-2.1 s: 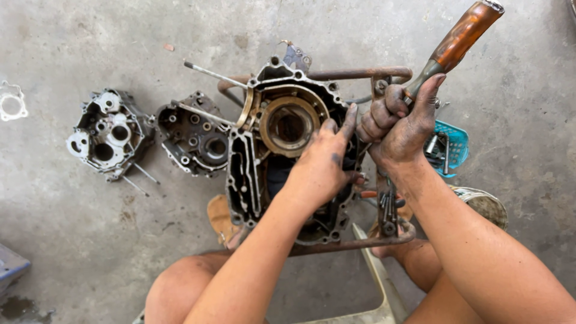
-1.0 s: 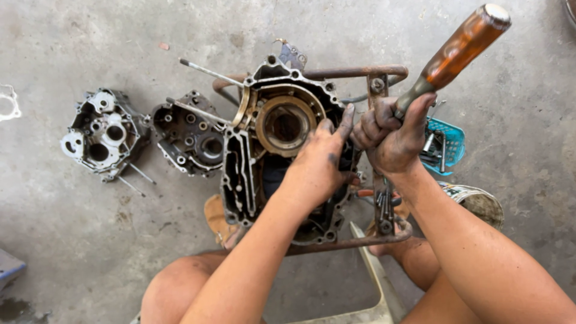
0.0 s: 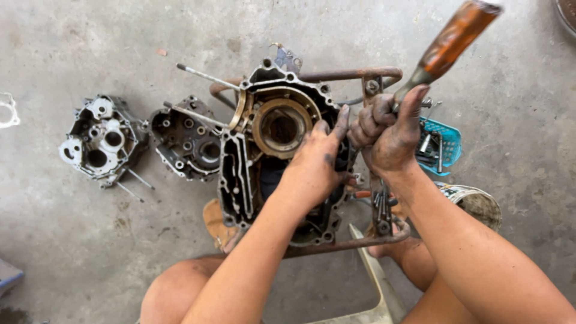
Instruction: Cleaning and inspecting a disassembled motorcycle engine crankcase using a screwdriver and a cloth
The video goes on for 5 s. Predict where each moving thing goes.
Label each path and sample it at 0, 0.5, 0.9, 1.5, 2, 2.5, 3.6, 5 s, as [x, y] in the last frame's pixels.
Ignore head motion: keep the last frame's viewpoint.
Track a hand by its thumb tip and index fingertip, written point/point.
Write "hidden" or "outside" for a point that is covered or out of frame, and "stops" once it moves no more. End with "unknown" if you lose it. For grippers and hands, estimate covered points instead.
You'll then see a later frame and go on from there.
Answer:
orange-handled screwdriver: [410, 86] [411, 78] [403, 79] [427, 74] [433, 73] [436, 80] [432, 99] [417, 79]
black cloth: [272, 181] [272, 181] [272, 181] [272, 181] [273, 180] [275, 181] [275, 182] [338, 152]
left hand: [353, 185]/[346, 109] [354, 184]/[346, 109] [352, 182]/[343, 108] [350, 184]/[342, 110] [344, 181]/[344, 162] [348, 167]/[337, 146] [345, 172]/[332, 148] [339, 139]/[338, 133]
right hand: [436, 93]/[395, 127] [432, 77]/[397, 122] [419, 89]/[386, 126] [446, 73]/[411, 115] [445, 74]/[409, 111] [426, 77]/[400, 114] [419, 93]/[399, 131] [401, 77]/[394, 116]

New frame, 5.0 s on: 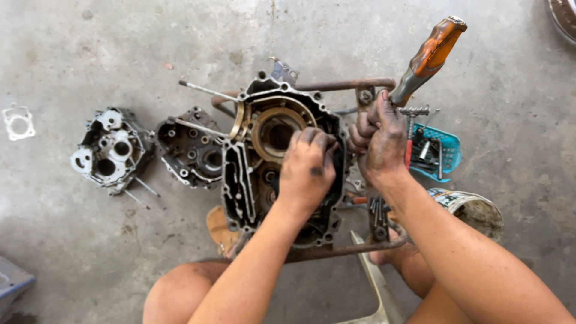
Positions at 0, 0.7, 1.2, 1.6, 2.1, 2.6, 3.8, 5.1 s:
orange-handled screwdriver: [403, 92] [403, 90] [401, 89] [407, 89] [444, 92] [453, 103] [365, 137] [386, 149]
black cloth: [331, 162] [333, 163] [323, 169] [320, 169] [383, 201] [382, 209] [356, 194] [311, 132]
large crankcase half with brass-coloured bore: [283, 164] [283, 164] [283, 164] [283, 164] [283, 164] [283, 164] [283, 164] [307, 180]
left hand: [334, 149]/[332, 143] [340, 143]/[328, 142] [324, 177]/[322, 163] [327, 164]/[327, 152] [387, 190]/[375, 200] [385, 192]/[371, 207] [370, 182]/[379, 157] [281, 185]/[250, 130]
right hand: [389, 90]/[384, 127] [387, 88]/[383, 123] [382, 93]/[382, 127] [402, 92]/[386, 126] [435, 94]/[424, 136] [431, 108]/[426, 153] [374, 153]/[377, 137] [297, 151]/[301, 125]

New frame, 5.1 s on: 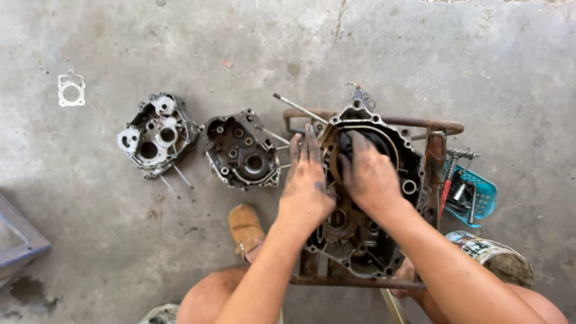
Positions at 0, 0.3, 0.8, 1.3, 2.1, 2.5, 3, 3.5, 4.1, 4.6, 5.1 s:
black cloth: [362, 144] [356, 149] [360, 156] [336, 146] [334, 151] [348, 153] [359, 155] [368, 161] [400, 183] [399, 155] [354, 175]
large crankcase half with brass-coloured bore: [360, 189] [356, 185] [355, 185] [357, 186] [356, 188] [354, 186] [357, 187] [356, 187] [355, 186] [351, 186] [347, 187]
left hand: [327, 190]/[307, 133] [333, 183]/[309, 130] [336, 181]/[309, 130] [333, 181]/[310, 132] [327, 180]/[310, 135] [334, 180]/[312, 136] [330, 181]/[311, 134] [328, 187]/[312, 135] [327, 185]/[311, 136] [367, 216]/[384, 203] [326, 163]/[320, 141]
right hand: [343, 159]/[351, 135] [338, 173]/[334, 158] [347, 176]/[342, 164] [342, 153]/[337, 144] [342, 160]/[337, 153] [344, 167]/[338, 159] [352, 176]/[341, 166] [364, 192]/[350, 181] [396, 183]/[392, 171] [415, 134]/[416, 132] [355, 175]/[355, 150]

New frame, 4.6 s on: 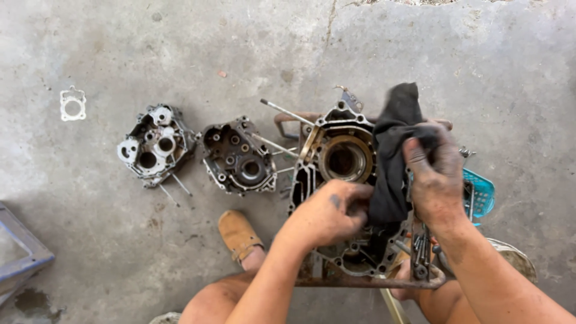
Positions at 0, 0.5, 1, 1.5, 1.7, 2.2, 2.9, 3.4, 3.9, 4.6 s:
black cloth: [392, 157] [349, 177] [336, 157] [337, 163] [346, 157] [344, 159] [340, 176] [349, 192] [342, 206] [337, 211]
large crankcase half with brass-coloured bore: [346, 189] [342, 189] [353, 193] [354, 194] [354, 198] [353, 197] [354, 193] [348, 194] [340, 195] [339, 194]
left hand: [362, 218]/[378, 205] [321, 166]/[315, 144] [332, 168]/[313, 136] [328, 192]/[316, 137] [328, 194]/[317, 137] [323, 190]/[317, 135] [338, 186]/[315, 136] [345, 176]/[348, 161] [337, 156]/[334, 145] [340, 170]/[348, 157]
right hand: [408, 137]/[409, 134] [351, 177]/[350, 152] [333, 161]/[335, 151] [333, 171]/[331, 162] [342, 161]/[342, 151] [338, 163]/[337, 155] [343, 185]/[343, 175] [373, 202]/[367, 149] [366, 161]/[376, 126] [381, 144]/[375, 125]

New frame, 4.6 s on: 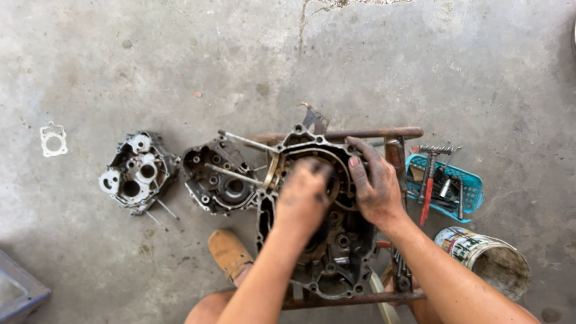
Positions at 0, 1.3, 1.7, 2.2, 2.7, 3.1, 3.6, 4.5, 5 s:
black cloth: [319, 225] [323, 215] [331, 180] [334, 197] [345, 196] [347, 191] [351, 208] [344, 193] [343, 193]
left hand: [318, 183]/[325, 169] [329, 171]/[327, 157] [334, 179]/[334, 168] [333, 168]/[332, 161] [336, 165]/[326, 157] [350, 177]/[347, 166] [351, 184]/[344, 179] [333, 152]/[324, 157] [335, 156]/[329, 164]
right hand: [353, 157]/[347, 137] [351, 159]/[345, 138] [368, 155]/[348, 140] [363, 155]/[349, 140] [357, 155]/[349, 138] [364, 154]/[351, 136] [360, 158]/[350, 139] [358, 159]/[349, 139] [365, 160]/[348, 139]

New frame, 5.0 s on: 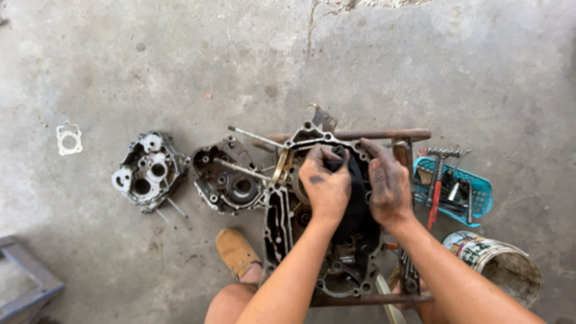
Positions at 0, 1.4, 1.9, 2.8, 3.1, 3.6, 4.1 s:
black cloth: [354, 193] [357, 227] [340, 226] [341, 199] [338, 215] [357, 219] [359, 222]
left hand: [345, 157]/[340, 165] [347, 211]/[339, 206] [347, 200]/[349, 186] [325, 167]/[332, 173] [344, 190]/[348, 187] [351, 186]/[344, 189] [350, 187]/[344, 189]
right hand: [376, 160]/[358, 140] [386, 168]/[365, 146] [391, 159]/[368, 141] [382, 153]/[364, 139] [383, 153]/[364, 139] [379, 152]/[362, 139] [378, 158]/[364, 141]

